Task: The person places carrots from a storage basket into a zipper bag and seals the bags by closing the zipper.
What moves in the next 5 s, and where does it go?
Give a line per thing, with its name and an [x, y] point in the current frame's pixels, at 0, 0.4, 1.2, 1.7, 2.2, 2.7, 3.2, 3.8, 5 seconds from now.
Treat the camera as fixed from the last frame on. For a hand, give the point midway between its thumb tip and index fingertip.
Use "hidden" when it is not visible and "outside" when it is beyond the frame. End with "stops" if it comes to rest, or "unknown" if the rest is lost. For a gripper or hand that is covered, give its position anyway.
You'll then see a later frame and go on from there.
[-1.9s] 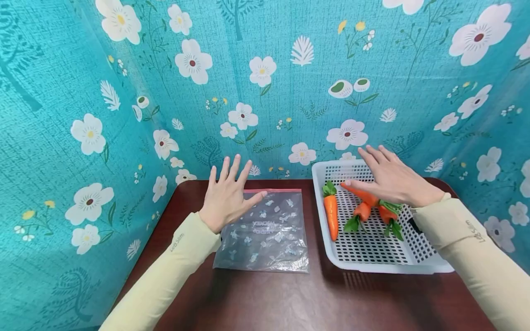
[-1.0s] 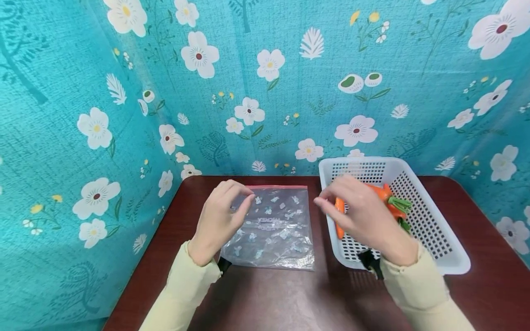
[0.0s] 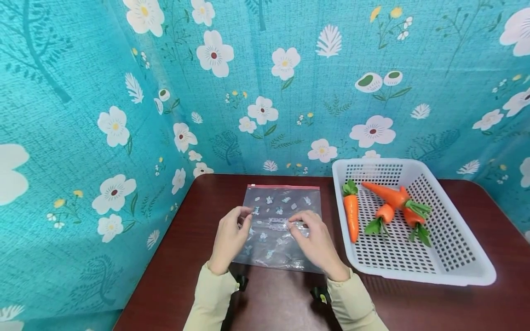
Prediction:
left hand: [256, 214] [250, 218] [248, 220] [250, 221] [250, 220] [248, 220] [247, 220] [248, 221] [248, 228]
right hand: [294, 225] [305, 220] [316, 224] [317, 224] [317, 223] [317, 224] [318, 225] [318, 231] [317, 226]

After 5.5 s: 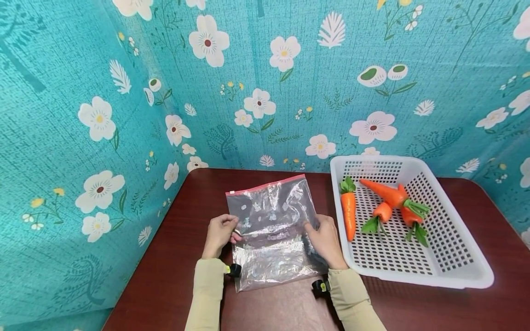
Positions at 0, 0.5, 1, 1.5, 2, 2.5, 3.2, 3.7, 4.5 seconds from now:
clear zipper bag with red seal: [272, 234] [271, 236] [268, 226] [278, 232] [285, 255] [290, 257] [292, 250] [293, 253] [292, 255]
left hand: [243, 220] [243, 218] [238, 208] [251, 217] [275, 234] [273, 258] [270, 251] [291, 238] [304, 238]
right hand: [314, 220] [315, 220] [312, 219] [296, 217] [299, 211] [301, 214] [309, 213] [306, 218] [297, 224]

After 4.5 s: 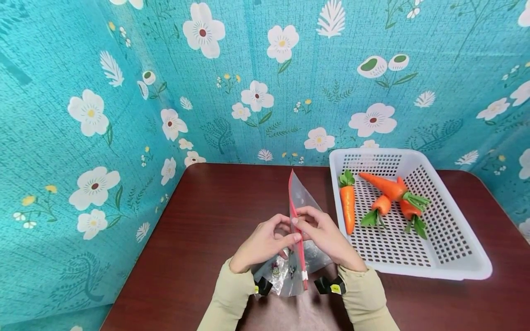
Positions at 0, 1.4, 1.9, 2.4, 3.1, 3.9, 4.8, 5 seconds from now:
left hand: [303, 233] [298, 224] [297, 232] [294, 235] [300, 244] [288, 238] [279, 230] [278, 229]
right hand: [296, 219] [304, 218] [307, 227] [313, 231] [317, 231] [331, 225] [341, 222] [341, 222]

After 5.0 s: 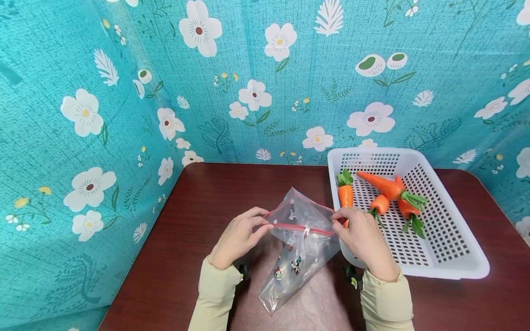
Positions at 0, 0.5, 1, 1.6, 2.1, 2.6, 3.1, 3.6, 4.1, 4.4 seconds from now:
left hand: [276, 229] [276, 225] [281, 224] [285, 225] [287, 227] [286, 227] [287, 226] stops
right hand: [339, 222] [339, 222] [339, 221] [339, 219] [360, 217] [383, 208] [409, 165] [402, 161] [394, 172] [391, 182]

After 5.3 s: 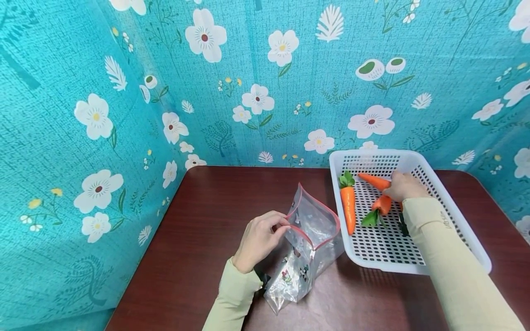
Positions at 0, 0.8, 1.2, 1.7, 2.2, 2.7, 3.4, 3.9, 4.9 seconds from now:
orange carrot with green leaves: [383, 185] [383, 185] [384, 186] [384, 185] [385, 183] [383, 178] [382, 169] stops
right hand: [393, 190] [395, 191] [390, 196] [397, 190] [398, 190] [393, 189] [389, 181] [385, 178] [381, 172]

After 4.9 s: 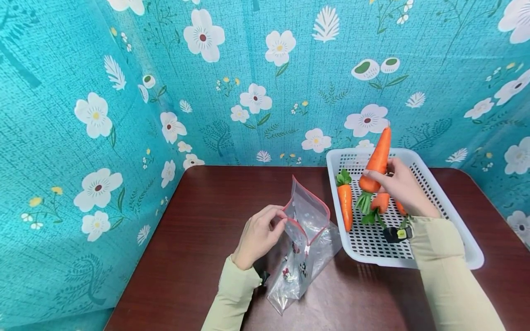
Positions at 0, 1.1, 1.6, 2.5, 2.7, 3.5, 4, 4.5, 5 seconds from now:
orange carrot with green leaves: [377, 165] [371, 162] [363, 164] [332, 179] [327, 182] [313, 196] [311, 199] [314, 228] [309, 223]
right hand: [377, 169] [369, 164] [358, 165] [330, 179] [326, 185] [315, 199] [312, 201] [316, 200] [328, 213]

